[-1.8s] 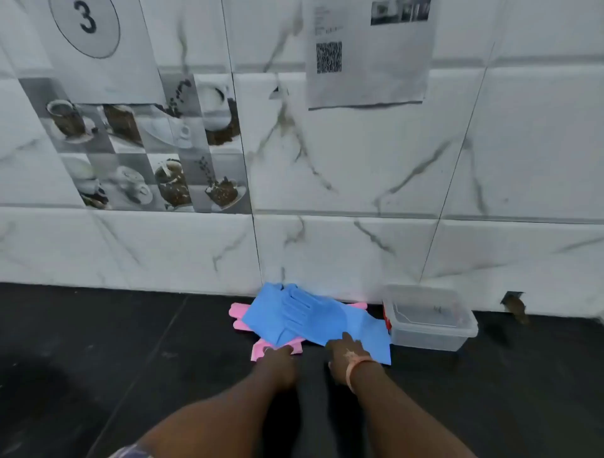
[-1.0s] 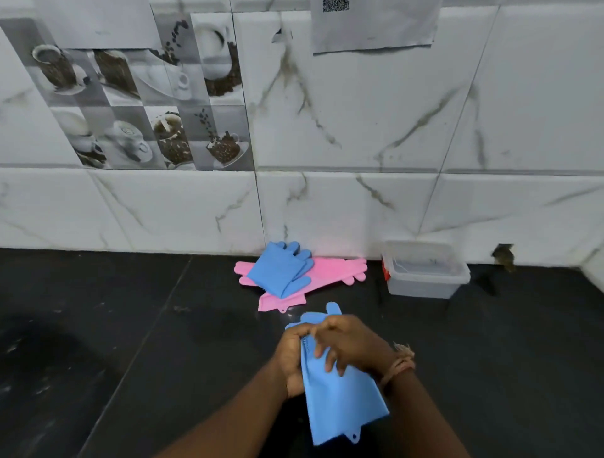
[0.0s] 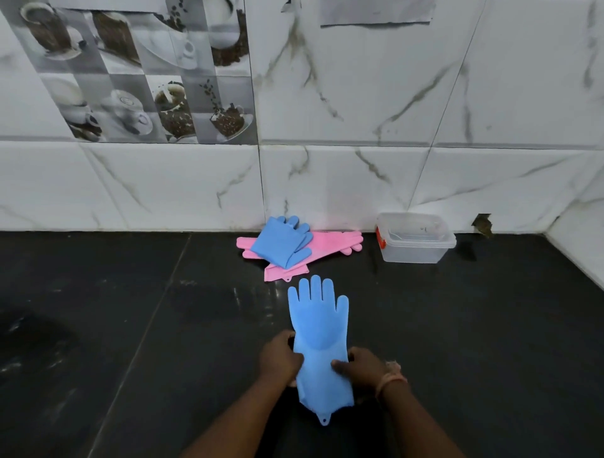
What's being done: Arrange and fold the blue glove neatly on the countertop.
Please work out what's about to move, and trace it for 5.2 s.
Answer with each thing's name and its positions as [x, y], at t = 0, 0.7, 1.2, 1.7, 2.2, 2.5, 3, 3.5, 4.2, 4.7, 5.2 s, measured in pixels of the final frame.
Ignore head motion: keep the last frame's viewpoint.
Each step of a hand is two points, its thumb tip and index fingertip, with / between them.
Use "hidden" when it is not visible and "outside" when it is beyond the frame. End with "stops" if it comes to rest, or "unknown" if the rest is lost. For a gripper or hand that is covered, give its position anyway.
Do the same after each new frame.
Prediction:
blue rubber glove: [282, 242] [287, 236] [276, 239] [304, 209] [302, 301] [342, 294] [322, 352] [320, 344] [320, 342] [321, 339] [321, 345]
left hand: [297, 355]/[301, 340] [303, 309]/[299, 304] [273, 270]/[272, 275] [274, 284]/[290, 305] [293, 296]/[306, 287] [335, 293]/[339, 257] [309, 341]/[310, 325] [309, 314]/[307, 301] [307, 340]/[290, 332] [310, 378]/[298, 371] [302, 345]/[291, 347]
right hand: [332, 363]/[342, 369] [274, 255]/[273, 252] [295, 214]/[292, 203] [303, 230]/[302, 222] [344, 283]/[338, 297] [355, 290]/[341, 281] [336, 332]/[331, 325] [335, 310]/[332, 301] [332, 339]/[352, 328] [344, 366]/[350, 348] [335, 341]/[345, 338]

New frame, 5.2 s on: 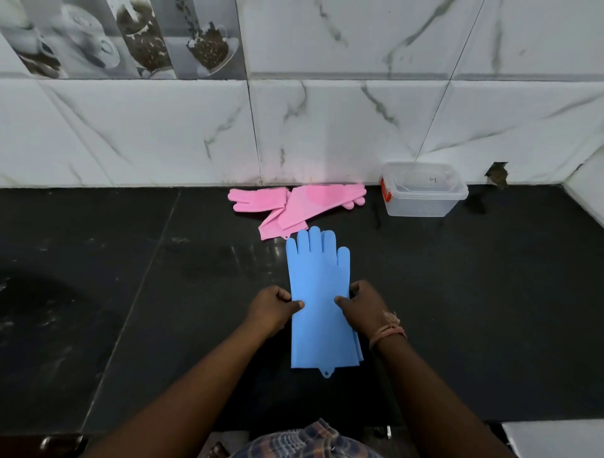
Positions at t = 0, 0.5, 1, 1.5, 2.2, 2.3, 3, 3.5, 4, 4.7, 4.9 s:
blue rubber glove: [324, 303] [321, 297] [323, 293] [321, 292] [323, 295] [322, 295] [322, 297] [322, 261] [321, 255] stops
blue rubber glove: [321, 300] [324, 294] [323, 290] [320, 290] [322, 292] [321, 293] [321, 295] [320, 260] [319, 254] stops
left hand: [302, 301]/[290, 303] [301, 261]/[300, 264] [302, 259]/[293, 263] [306, 324]/[294, 320] [315, 333]/[294, 319] [313, 318]/[293, 307] [302, 325]/[295, 320] [293, 285]/[289, 294] [288, 269]/[289, 283] [308, 253]/[284, 279] [306, 250]/[287, 261]
right hand: [335, 296]/[346, 293] [330, 259]/[336, 257] [329, 257]/[337, 253] [340, 320]/[347, 319] [342, 322]/[355, 306] [351, 303]/[352, 291] [358, 316]/[346, 308] [351, 283]/[345, 284] [343, 275]/[345, 281] [336, 264]/[347, 277] [335, 259]/[351, 255]

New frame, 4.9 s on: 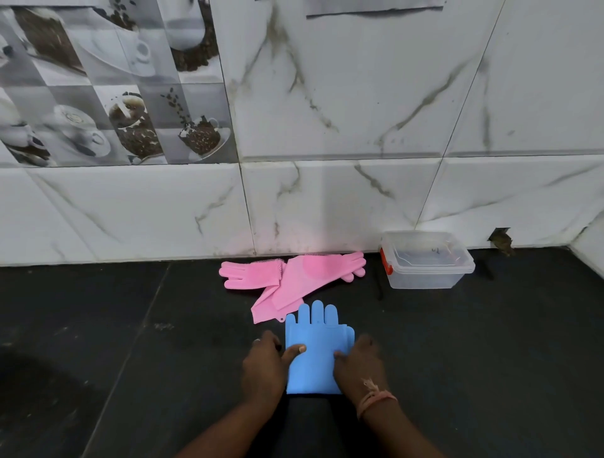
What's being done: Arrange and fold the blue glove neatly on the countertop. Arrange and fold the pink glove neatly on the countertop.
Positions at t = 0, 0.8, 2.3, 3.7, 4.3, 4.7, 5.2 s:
blue rubber glove: [317, 353] [328, 300] [420, 371] [411, 367] stops
blue rubber glove: [316, 350] [326, 295] [418, 364] [411, 364] stops
pink rubber glove: [315, 272] [315, 272] [315, 272] [292, 333] [309, 404] [311, 422] [307, 416]
left hand: [304, 341]/[282, 353] [299, 332]/[316, 356] [400, 383]/[391, 368] [249, 311]/[286, 327] [291, 393]/[313, 381] [275, 410]/[274, 403] [271, 400]/[260, 383]
right hand: [337, 350]/[354, 341] [337, 323]/[343, 298] [435, 363]/[439, 346] [305, 303]/[299, 300] [307, 368]/[309, 353] [324, 402]/[320, 374] [309, 362]/[315, 343]

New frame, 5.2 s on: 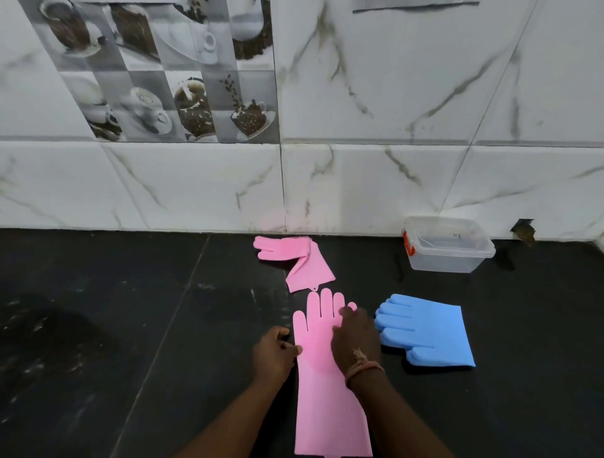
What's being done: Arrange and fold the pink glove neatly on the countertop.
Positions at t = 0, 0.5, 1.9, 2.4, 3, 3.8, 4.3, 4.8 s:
pink rubber glove: [327, 378] [327, 375] [327, 375] [327, 375] [327, 375] [327, 375] [323, 366] [320, 362]
pink rubber glove: [301, 257] [300, 254] [329, 373] [323, 367] [324, 366] [327, 368] stops
left hand: [301, 351]/[292, 337] [275, 308]/[276, 298] [316, 357]/[312, 348] [317, 348]/[308, 343] [313, 331]/[311, 327] [324, 333]/[317, 324] [311, 396]/[305, 404] [308, 412]/[294, 423]
right hand: [335, 323]/[341, 307] [294, 289]/[296, 286] [347, 350]/[351, 339] [344, 339]/[343, 322] [347, 338]/[352, 322] [348, 337]/[352, 323] [348, 395]/[360, 380] [355, 394]/[365, 393]

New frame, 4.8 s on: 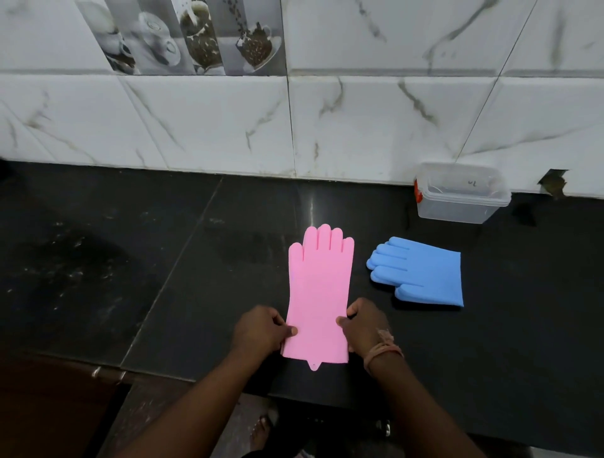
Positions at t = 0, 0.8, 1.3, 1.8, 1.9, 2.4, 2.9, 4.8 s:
pink rubber glove: [319, 299] [319, 302] [320, 301] [319, 300] [319, 301] [322, 295] [326, 266] [382, 350]
pink rubber glove: [319, 296] [325, 305] [323, 301] [321, 299] [321, 300] [324, 295] [329, 267] [385, 345]
left hand: [294, 328]/[282, 334] [298, 263]/[290, 267] [299, 266]/[293, 267] [285, 292]/[285, 294] [275, 296]/[290, 297] [291, 305]/[292, 301] [292, 263]/[285, 276] [360, 296]/[361, 300]
right hand: [339, 318]/[348, 317] [340, 257]/[346, 249] [340, 274]/[346, 270] [343, 302]/[340, 303] [345, 305]/[340, 297] [345, 310]/[334, 298] [347, 271]/[348, 275] [409, 343]/[413, 335]

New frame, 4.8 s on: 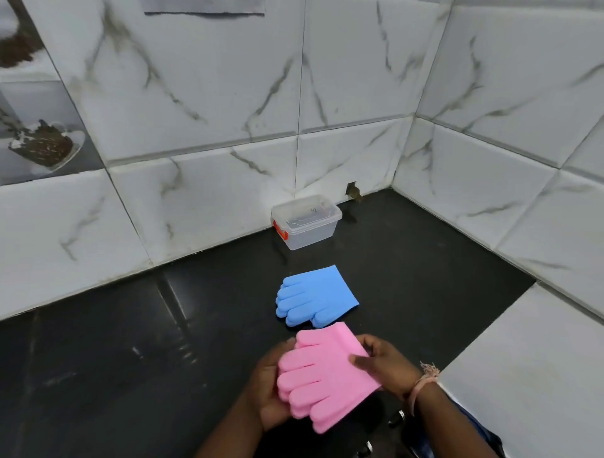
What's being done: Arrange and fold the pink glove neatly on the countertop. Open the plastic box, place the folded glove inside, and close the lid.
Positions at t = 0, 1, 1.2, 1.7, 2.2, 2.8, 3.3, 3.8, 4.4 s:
pink rubber glove: [327, 381] [340, 353] stops
pink rubber glove: [326, 374] [339, 351] stops
clear plastic box with red latches: [307, 229] [314, 223] [312, 221] [242, 273] [227, 381] [232, 383] [238, 366] [238, 367] [243, 357]
clear plastic lid: [306, 213] [311, 211] [311, 211] [240, 265] [224, 369] [224, 377] [253, 262] [201, 291] [201, 291]
left hand: [296, 349]/[301, 352] [290, 264]/[293, 257] [288, 265]/[290, 258] [193, 302]/[206, 301] [157, 380]/[168, 365] [171, 374]/[193, 379] [176, 365]/[197, 371] [192, 381]/[190, 361] [198, 368]/[196, 351]
right hand: [350, 360]/[348, 351] [305, 215]/[307, 231] [306, 219]/[308, 226] [273, 246]/[266, 250] [214, 340]/[202, 321] [207, 432]/[179, 363] [276, 218]/[248, 226] [241, 282]/[236, 286] [314, 275]/[324, 270]

